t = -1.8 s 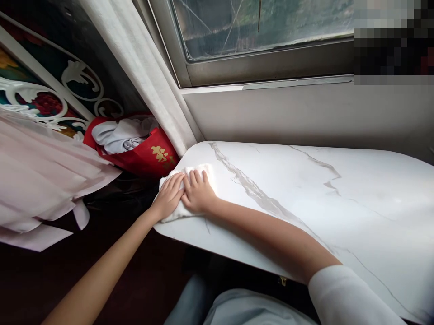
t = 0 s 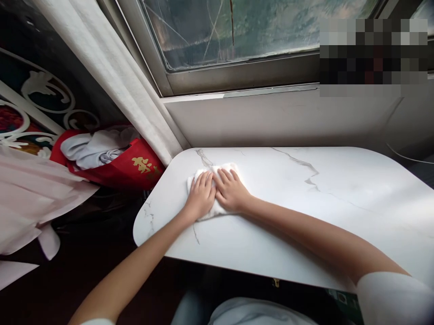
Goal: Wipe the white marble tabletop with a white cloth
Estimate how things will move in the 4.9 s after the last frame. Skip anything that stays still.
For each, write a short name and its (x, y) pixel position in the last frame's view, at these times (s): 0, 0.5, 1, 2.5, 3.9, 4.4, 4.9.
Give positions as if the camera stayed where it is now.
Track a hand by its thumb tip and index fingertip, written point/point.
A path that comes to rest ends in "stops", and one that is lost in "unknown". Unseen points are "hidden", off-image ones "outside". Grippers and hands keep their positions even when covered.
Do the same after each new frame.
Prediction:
white cloth: (214, 191) (221, 157) (226, 178) (247, 158) (271, 156) (282, 165) (336, 245)
left hand: (213, 186)/(212, 174) (219, 151)/(220, 145) (226, 171)/(225, 162) (248, 153)/(248, 146) (272, 150)/(273, 145) (285, 159)/(282, 151) (353, 247)/(336, 214)
right hand: (215, 191)/(213, 174) (222, 154)/(220, 146) (228, 176)/(225, 163) (251, 157)/(248, 148) (276, 154)/(272, 145) (287, 163)/(281, 153) (347, 252)/(342, 220)

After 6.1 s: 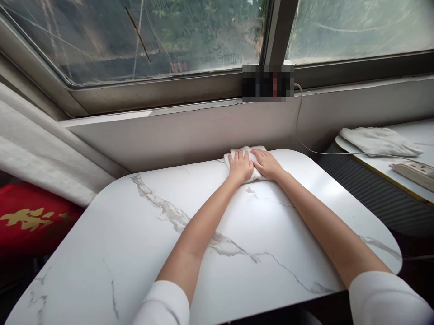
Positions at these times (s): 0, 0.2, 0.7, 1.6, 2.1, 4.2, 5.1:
white cloth: (248, 164) (262, 183) (319, 252) (270, 164) (291, 187) (293, 212) (252, 173)
left hand: (250, 160)/(247, 152) (267, 177)/(260, 165) (337, 252)/(318, 221) (272, 160)/(269, 153) (299, 182)/(292, 170) (303, 210)/(295, 192) (253, 169)/(251, 160)
right hand: (252, 162)/(250, 153) (269, 179)/(264, 167) (335, 255)/(322, 225) (275, 162)/(269, 153) (301, 184)/(292, 171) (304, 215)/(296, 192) unknown

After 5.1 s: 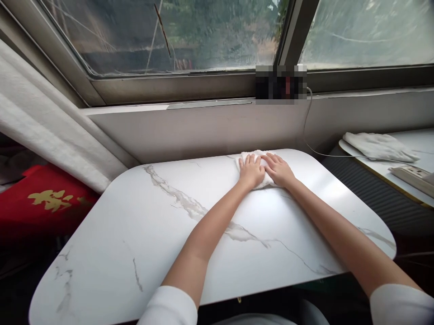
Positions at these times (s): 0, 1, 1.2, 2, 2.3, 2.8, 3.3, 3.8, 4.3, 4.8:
white cloth: (260, 170) (268, 223) (268, 241) (231, 163) (231, 163) (238, 231) (227, 229) (211, 169) (213, 190) (214, 262)
left hand: (261, 165)/(259, 157) (276, 221)/(269, 199) (276, 242)/(270, 215) (234, 157)/(233, 151) (234, 158)/(232, 152) (246, 226)/(242, 203) (231, 223)/(229, 204) (209, 164)/(210, 156) (216, 184)/(215, 173) (213, 261)/(214, 231)

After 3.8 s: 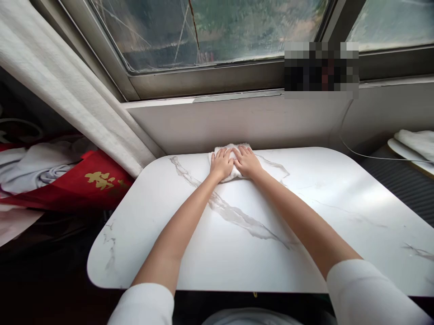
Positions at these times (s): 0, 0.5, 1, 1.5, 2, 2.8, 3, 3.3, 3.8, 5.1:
white cloth: (231, 162) (233, 184) (233, 253) (210, 182) (214, 162) (211, 252) (205, 211) (196, 178) (195, 165) (149, 203)
left hand: (230, 157)/(231, 150) (237, 178)/(235, 167) (233, 252)/(234, 223) (209, 172)/(211, 166) (211, 155)/(213, 150) (209, 244)/(211, 218) (199, 202)/(203, 190) (194, 168)/(198, 162) (192, 158)/(195, 152) (145, 195)/(151, 184)
right hand: (235, 159)/(233, 149) (241, 180)/(239, 167) (238, 257)/(233, 225) (213, 178)/(211, 165) (215, 160)/(213, 151) (212, 256)/(206, 223) (204, 215)/(202, 194) (196, 175)/(197, 163) (195, 162)/(194, 153) (145, 206)/(146, 188)

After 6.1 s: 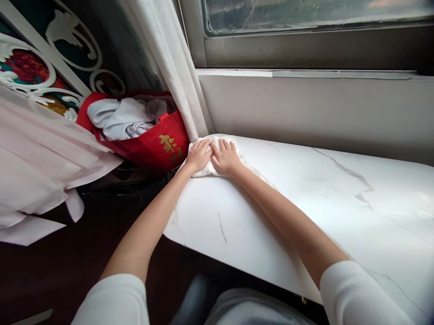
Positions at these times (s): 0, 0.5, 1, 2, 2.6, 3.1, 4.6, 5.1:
white cloth: (211, 157) (189, 224) (203, 185) (235, 158) (254, 240) (264, 158) (294, 192) (295, 158)
left hand: (211, 148)/(213, 142) (183, 214)/(191, 196) (203, 174)/(206, 163) (234, 150)/(237, 144) (254, 230)/(253, 207) (265, 150)/(268, 142) (300, 184)/(301, 170) (297, 149)/(297, 141)
right hand: (212, 155)/(212, 144) (182, 233)/(185, 203) (203, 179)/(205, 165) (238, 155)/(237, 145) (257, 242)/(253, 210) (270, 152)/(266, 143) (307, 184)/(297, 169) (303, 150)/(295, 143)

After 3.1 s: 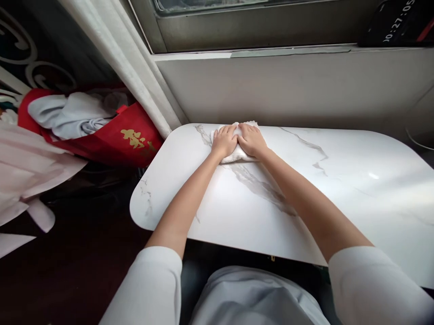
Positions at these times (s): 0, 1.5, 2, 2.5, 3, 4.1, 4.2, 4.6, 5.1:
white cloth: (235, 143) (262, 170) (264, 140) (274, 178) (296, 210) (306, 182) (315, 202) (335, 228) (321, 152)
left hand: (235, 135)/(238, 126) (265, 162)/(267, 149) (264, 130)/(265, 123) (280, 169)/(276, 155) (304, 201)/(298, 180) (315, 175)/(308, 159) (324, 197)/(315, 175) (351, 225)/(341, 195) (329, 143)/(326, 134)
right hand: (239, 136)/(237, 129) (271, 161)/(264, 149) (270, 130)/(263, 125) (285, 169)/(278, 154) (307, 200)/(297, 180) (317, 172)/(308, 158) (327, 194)/(316, 174) (347, 217)/(338, 189) (335, 142)/(322, 133)

